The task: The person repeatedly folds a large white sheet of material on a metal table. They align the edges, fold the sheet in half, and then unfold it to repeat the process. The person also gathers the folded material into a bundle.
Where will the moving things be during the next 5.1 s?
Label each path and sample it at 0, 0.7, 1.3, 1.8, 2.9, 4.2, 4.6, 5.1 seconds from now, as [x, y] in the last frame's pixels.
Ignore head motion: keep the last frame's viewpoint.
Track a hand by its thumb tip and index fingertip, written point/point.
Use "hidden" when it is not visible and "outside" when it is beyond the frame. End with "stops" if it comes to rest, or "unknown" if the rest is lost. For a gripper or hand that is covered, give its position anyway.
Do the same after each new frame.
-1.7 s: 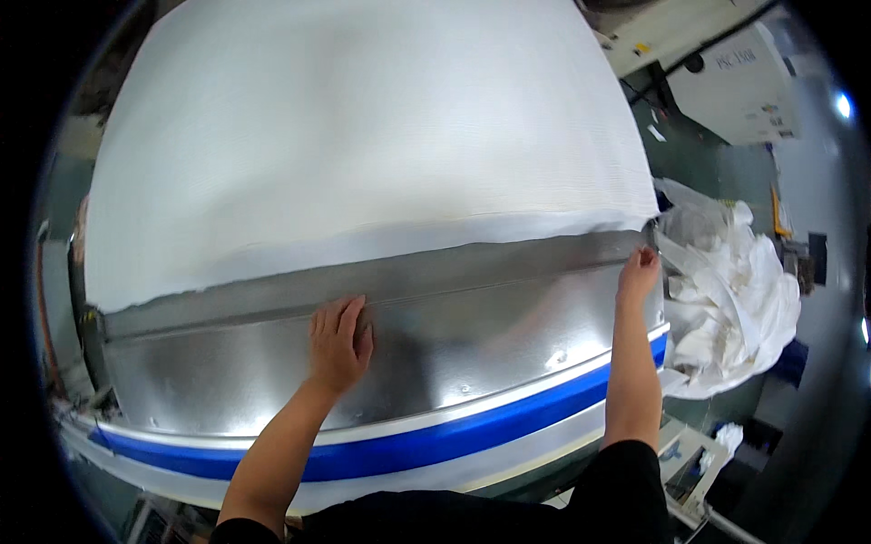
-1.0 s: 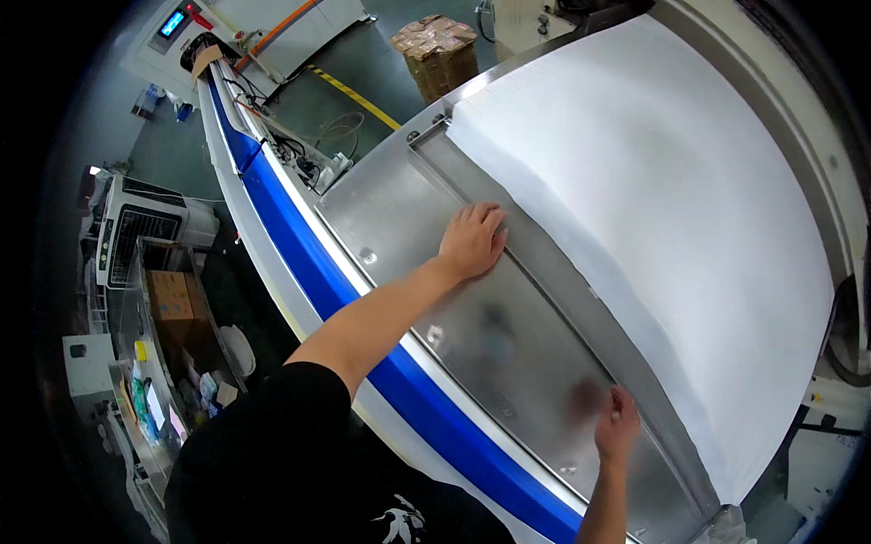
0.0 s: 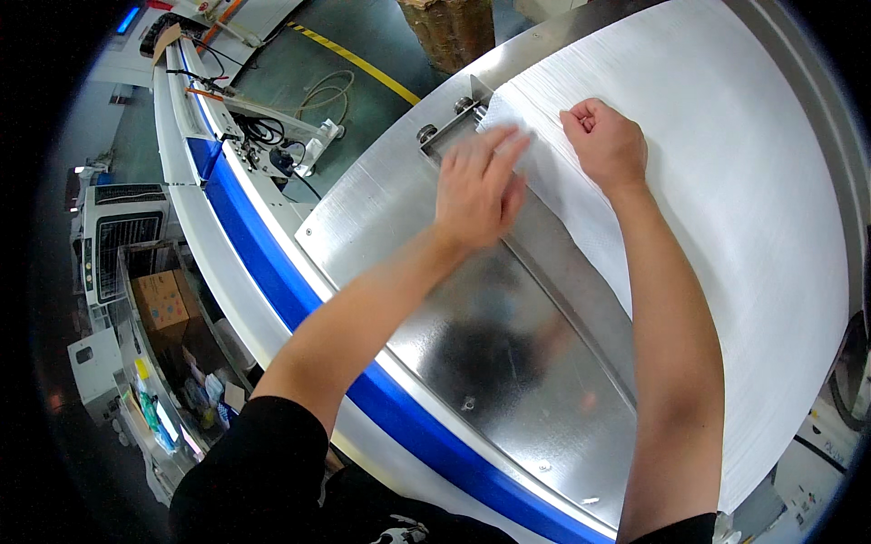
long stack of folded white tissue: hidden [594, 211] [595, 208] [599, 265] [624, 365] [464, 438] [467, 458] [437, 411]
left hand: [516, 179]/[527, 141] [507, 147]/[519, 118] [510, 146]/[523, 121] [464, 149]/[500, 121] [405, 70]/[413, 63] [263, 264]/[256, 258] [270, 205]/[280, 186] [288, 230]/[296, 212]
right hand: [568, 115]/[577, 120] [570, 112]/[580, 116] [570, 112]/[579, 117] [672, 328]/[669, 330] [717, 504]/[725, 497] outside outside [610, 534]/[619, 529]

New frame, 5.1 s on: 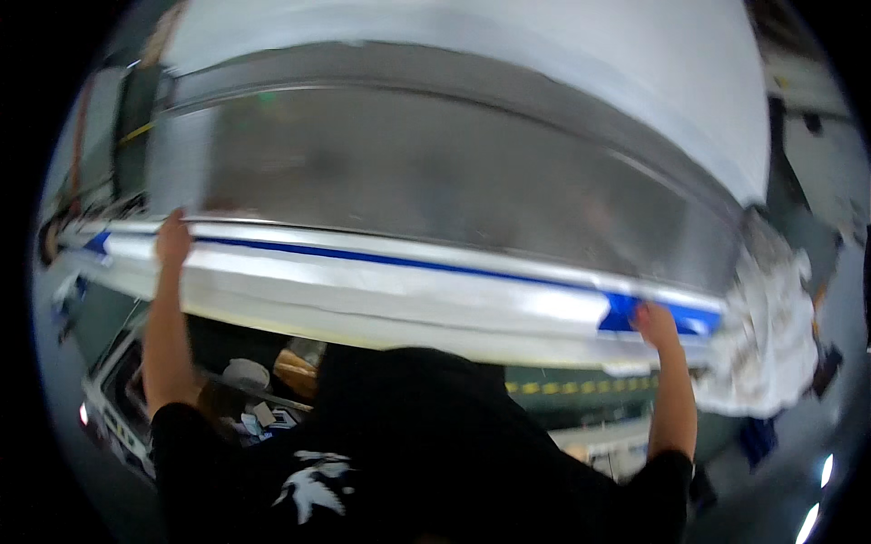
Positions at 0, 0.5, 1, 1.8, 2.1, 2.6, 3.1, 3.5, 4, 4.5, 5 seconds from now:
long stack of folded white tissue: hidden hidden hidden hidden [282, 33] [284, 32] [285, 50] [405, 50] [522, 95] [475, 64] [411, 270]
left hand: [179, 221]/[180, 211] [239, 149]/[237, 142] [239, 105]/[233, 91] [207, 58]/[198, 41] [211, 63]/[202, 50] [215, 62]/[209, 46] [205, 84]/[204, 67] [205, 81]/[214, 62] [179, 88]/[180, 90] [157, 87]/[164, 82] [135, 241]/[146, 232]
right hand: [631, 322]/[640, 312] [560, 196]/[570, 193] [235, 31]/[246, 24] [223, 23]/[233, 17] [227, 20]/[237, 16] [228, 21]/[238, 16] [266, 35]/[289, 35] [646, 87]/[652, 114] [752, 199]/[748, 203] [777, 230]/[776, 213] [746, 330]/[745, 313]

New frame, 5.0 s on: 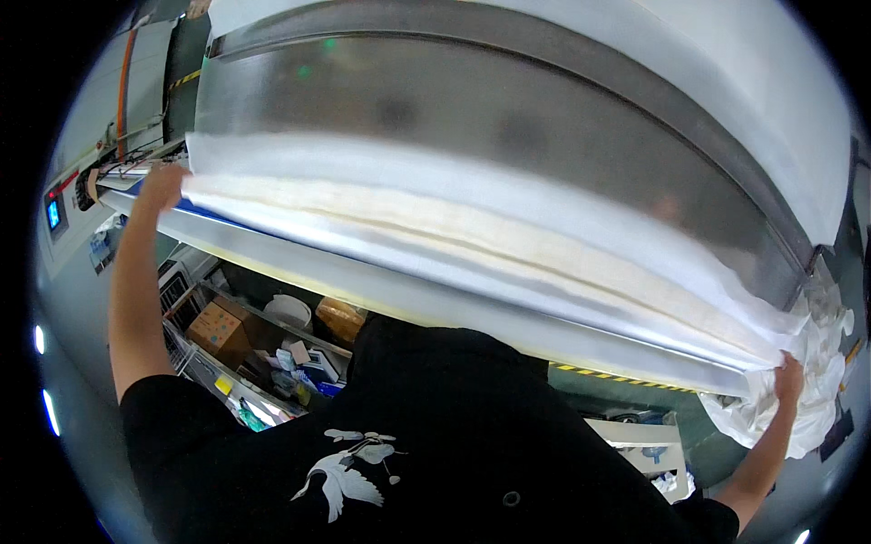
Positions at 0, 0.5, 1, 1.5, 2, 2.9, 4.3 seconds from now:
long stack of folded white tissue: [490, 252] [477, 274] [472, 288] [399, 258] stops
left hand: [171, 188]/[184, 177] [216, 223]/[218, 215] [207, 188]/[206, 176] [301, 229]/[303, 218] [482, 302]/[493, 287] [357, 280]/[358, 275] [366, 273]/[371, 264]
right hand: [781, 370]/[784, 352] [741, 378]/[741, 377] [716, 391]/[723, 376] [679, 334]/[682, 332] [521, 319]/[525, 309] [486, 245]/[494, 239] [510, 253]/[518, 248]

